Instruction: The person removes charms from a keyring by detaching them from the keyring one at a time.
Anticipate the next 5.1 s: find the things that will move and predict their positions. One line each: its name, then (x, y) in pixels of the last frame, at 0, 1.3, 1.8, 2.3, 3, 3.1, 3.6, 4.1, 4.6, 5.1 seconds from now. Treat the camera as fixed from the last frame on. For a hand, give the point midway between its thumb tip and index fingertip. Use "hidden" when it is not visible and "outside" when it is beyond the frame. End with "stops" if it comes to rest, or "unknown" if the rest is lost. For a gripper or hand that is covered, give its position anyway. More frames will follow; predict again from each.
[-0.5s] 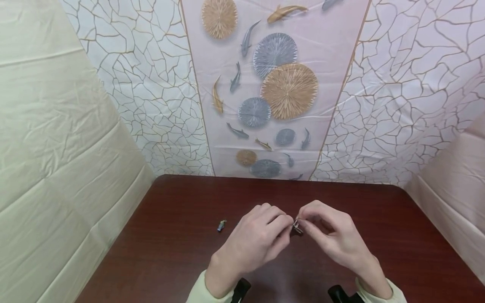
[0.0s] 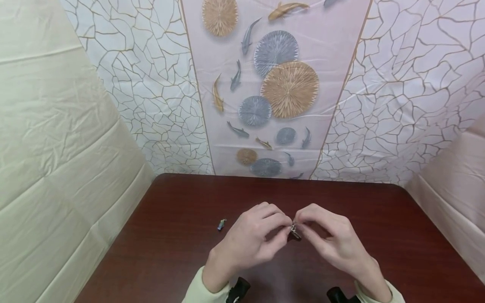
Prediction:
metal keyring with key: (294, 230) (292, 226) (290, 222) (293, 220) stops
left hand: (293, 226) (294, 219) (291, 216) (293, 220) (293, 218) stops

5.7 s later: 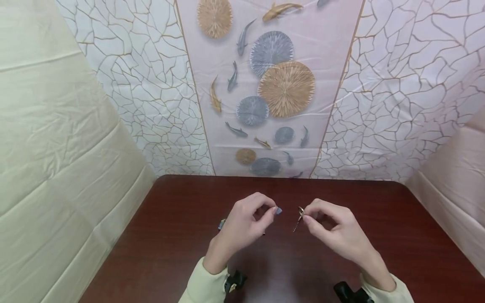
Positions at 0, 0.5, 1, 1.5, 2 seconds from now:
metal keyring with key: (300, 216) (311, 217) (323, 220) (336, 227) (346, 232)
small light-blue charm: (278, 210) (272, 220) (268, 226) (277, 238) (282, 242)
left hand: (279, 209) (276, 212) (274, 217) (282, 228) (288, 234)
right hand: (308, 219) (319, 217) (331, 217) (344, 222) (351, 226)

